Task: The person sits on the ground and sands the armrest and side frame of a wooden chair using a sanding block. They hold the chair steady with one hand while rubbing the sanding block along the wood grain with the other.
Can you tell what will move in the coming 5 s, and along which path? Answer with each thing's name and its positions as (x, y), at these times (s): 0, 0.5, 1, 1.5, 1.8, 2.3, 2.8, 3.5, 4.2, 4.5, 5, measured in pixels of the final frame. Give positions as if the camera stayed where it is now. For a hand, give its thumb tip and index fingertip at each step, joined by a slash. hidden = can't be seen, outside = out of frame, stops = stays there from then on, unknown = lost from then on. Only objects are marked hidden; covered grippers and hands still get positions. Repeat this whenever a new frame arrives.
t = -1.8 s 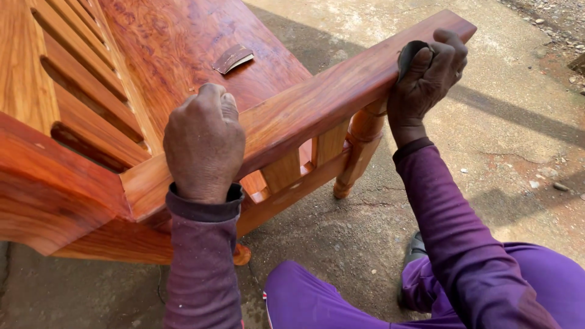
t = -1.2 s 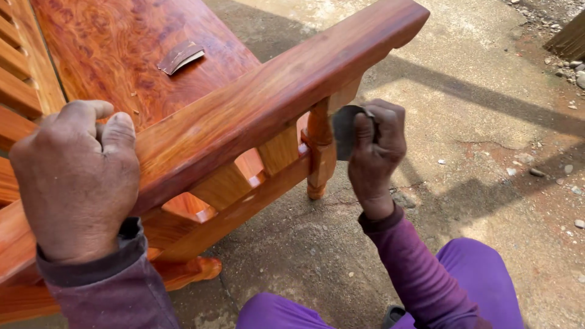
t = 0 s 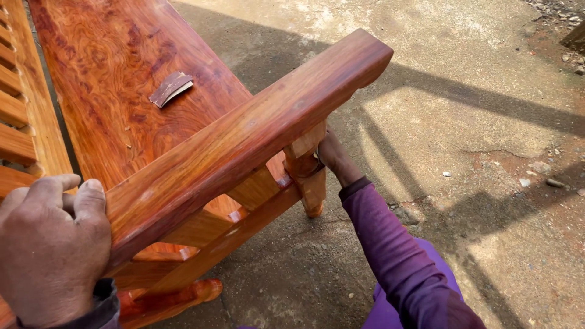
folded gray sandpaper: (315, 149) (305, 162) (317, 148) (312, 152) (316, 147) (323, 139) (325, 137) hidden hidden hidden hidden
left hand: (88, 190)/(67, 191) (90, 186)/(77, 192) (86, 179)/(76, 190) (83, 182)/(78, 188) (92, 184)/(81, 187) (83, 182)/(74, 191) (92, 178)/(80, 184) (91, 181)/(77, 188) (87, 177)/(79, 185) (84, 175)/(78, 185) (81, 177)/(74, 187)
right hand: (310, 124)/(301, 125) (324, 139)/(314, 144) (306, 117)/(298, 108) (334, 137)/(317, 116) (358, 99)/(319, 81) (314, 111)/(308, 103) (324, 117)/(309, 114) (315, 104)/(301, 106) (300, 103)/(284, 107) (308, 89)/(287, 93) (331, 126)/(316, 131)

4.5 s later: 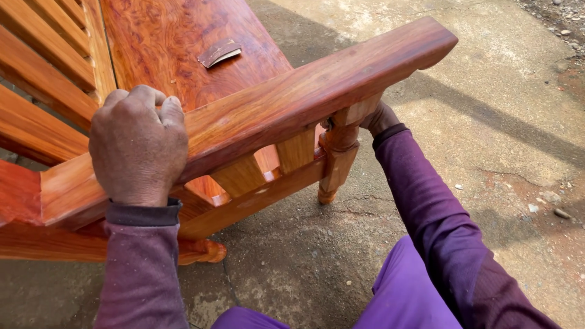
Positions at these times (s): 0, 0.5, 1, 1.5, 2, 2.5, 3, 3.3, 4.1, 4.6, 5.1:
folded gray sandpaper: hidden hidden (340, 148) (343, 143) (339, 141) (335, 140) (343, 140) (347, 140) (349, 131) (353, 143) (352, 140)
left hand: (172, 100)/(162, 109) (169, 102)/(158, 111) (169, 105)/(157, 113) (176, 109)/(162, 112) (180, 111)/(164, 113) (178, 108)/(161, 112) (184, 105)/(166, 109) (186, 107)/(171, 112) (183, 110)/(168, 113) (177, 106)/(161, 114) (183, 109)/(166, 112)
right hand: (358, 79)/(334, 80) (371, 117)/(352, 122) (338, 155)/(353, 121) (321, 139)/(345, 122) (327, 145)/(333, 125) (320, 123)/(350, 122) (343, 145)/(334, 113) (326, 117)/(361, 112) (329, 117)/(361, 113) (337, 143)/(353, 106) (331, 149)/(334, 126)

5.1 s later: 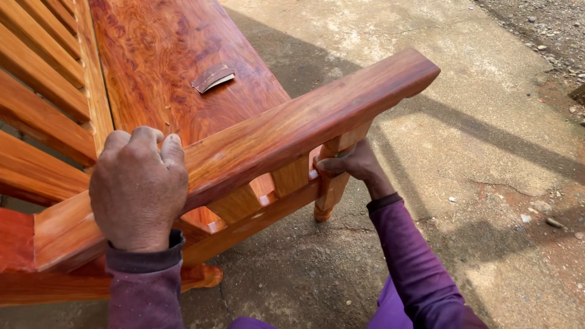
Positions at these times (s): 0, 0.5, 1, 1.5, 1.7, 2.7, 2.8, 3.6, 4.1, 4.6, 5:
folded gray sandpaper: (342, 157) (337, 155) (333, 169) (331, 172) (329, 171) (334, 168) (334, 168) (337, 164) (338, 160) (339, 159) (347, 156)
left hand: (173, 138)/(156, 142) (174, 142)/(157, 146) (171, 142)/(154, 148) (297, 224)/(292, 211) (350, 205)/(338, 184) (349, 166)/(317, 142) (349, 165)/(323, 141) (360, 160)/(310, 148) (355, 157)/(321, 139) (349, 152)/(317, 140) (352, 140)/(320, 136)
right hand: (322, 167)/(325, 144) (316, 149)/(338, 136) (321, 167)/(325, 147) (333, 168)/(330, 141) (331, 174)/(334, 144) (337, 83)/(351, 81) (340, 81)/(353, 79) (345, 75)/(358, 74) (344, 73)/(357, 71) (346, 74)/(359, 71) (348, 74)/(362, 71)

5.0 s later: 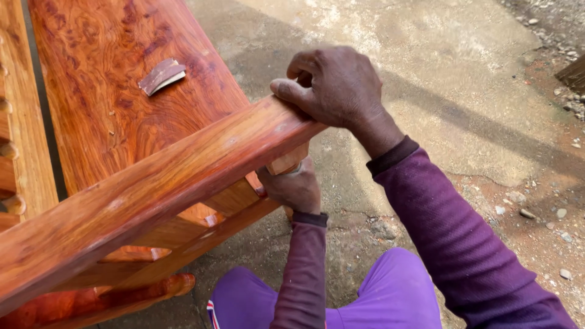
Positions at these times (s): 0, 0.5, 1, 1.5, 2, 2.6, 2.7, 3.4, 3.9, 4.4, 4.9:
folded gray sandpaper: (293, 170) (288, 169) (292, 188) (285, 249) (293, 254) (285, 198) (276, 200) (270, 192) (276, 190) (279, 185) (272, 189)
left hand: (298, 152)/(264, 150) (298, 157)/(266, 152) (313, 177)/(259, 167) (302, 238)/(277, 234) (275, 253)/(292, 234) (265, 231)/(254, 214) (260, 229)/(250, 211) (266, 205)/(247, 190) (296, 191)/(251, 183) (299, 189)/(254, 175) (290, 189)/(248, 177)
right hand: (272, 93)/(292, 85) (267, 92)/(288, 85) (269, 86)/(287, 81) (300, 110)/(318, 89) (290, 276)/(294, 245) (276, 211)/(288, 202) (268, 214)/(278, 205) (275, 198)/(285, 191) (286, 112)/(299, 99) (258, 89)/(275, 86) (257, 89)/(274, 83)

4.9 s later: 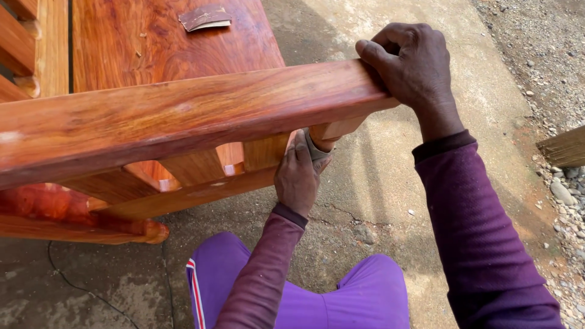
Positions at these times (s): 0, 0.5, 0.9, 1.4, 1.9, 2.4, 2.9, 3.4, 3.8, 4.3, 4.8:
folded gray sandpaper: (315, 151) (312, 151) (318, 149) (287, 191) (350, 221) (353, 177) (355, 138) (349, 149) (351, 149) (347, 162) (347, 160)
left hand: (331, 157)/(297, 131) (311, 159)/(299, 137) (332, 158)/(300, 130) (301, 197)/(291, 184) (340, 251)/(328, 221) (302, 70)/(278, 51) (304, 67)/(275, 59) (305, 66)/(273, 60) (302, 66)/(269, 53) (310, 73)/(276, 57) (311, 75)/(279, 60)
right hand: (361, 43)/(373, 46) (362, 44)/(373, 47) (363, 44)/(374, 49) (416, 100)/(419, 101) (347, 216)/(344, 207) (351, 116)/(353, 118) (348, 144)/(342, 131) (347, 156)/(340, 146) (343, 159)/(336, 146) (330, 176)/(336, 148) (308, 171)/(336, 137)

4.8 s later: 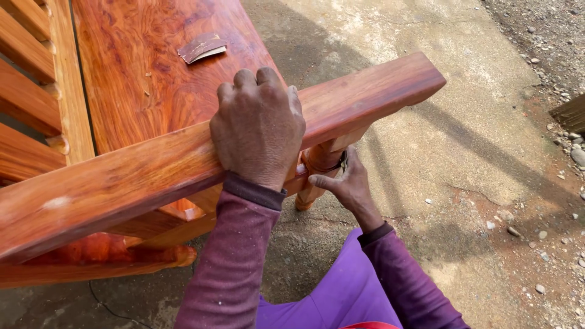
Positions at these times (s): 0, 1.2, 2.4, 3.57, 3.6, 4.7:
folded gray sandpaper: (344, 159) (365, 143) (347, 151) (347, 149) (346, 152) (376, 138)
right hand: (309, 175)/(330, 139) (355, 141)/(352, 130) (341, 167)/(343, 142) (341, 160)/(343, 136) (341, 162)/(343, 137) (368, 143)/(368, 138)

